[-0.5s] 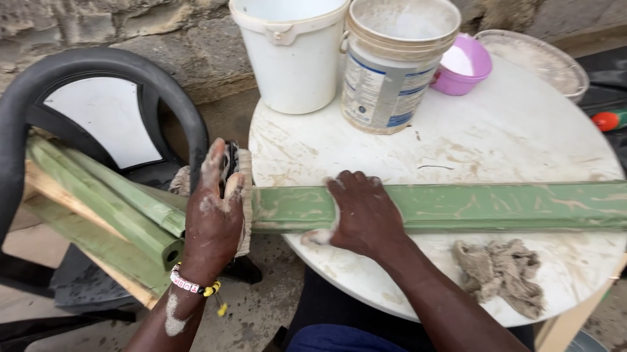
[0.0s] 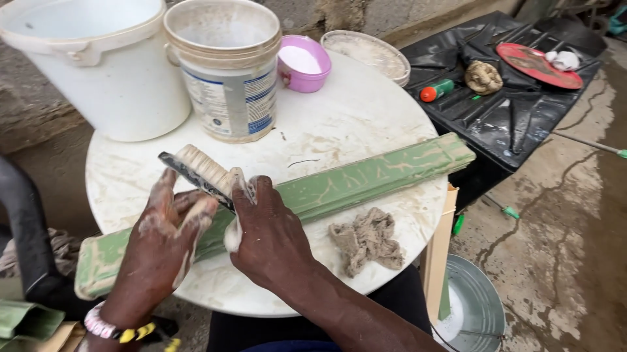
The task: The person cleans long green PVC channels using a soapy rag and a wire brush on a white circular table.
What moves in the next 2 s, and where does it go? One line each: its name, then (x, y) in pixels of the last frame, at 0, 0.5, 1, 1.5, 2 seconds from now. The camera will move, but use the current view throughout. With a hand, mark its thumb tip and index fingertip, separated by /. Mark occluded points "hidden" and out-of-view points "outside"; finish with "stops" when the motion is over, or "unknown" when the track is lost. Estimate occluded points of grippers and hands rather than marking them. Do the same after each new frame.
long green PVC channel: (289, 203) (278, 204) (246, 210) (239, 197) (270, 186)
black scrub brush with pale bristles: (204, 176) (241, 194) (421, 152) (418, 148) (414, 146)
left hand: (208, 213)/(167, 170) (229, 260)/(205, 197) (202, 259)/(185, 201) (237, 239)/(232, 176) (282, 215)/(283, 163)
right hand: (236, 231)/(233, 177) (263, 229)/(252, 184) (435, 166)/(425, 151) (436, 177)/(427, 147) (421, 154)/(421, 144)

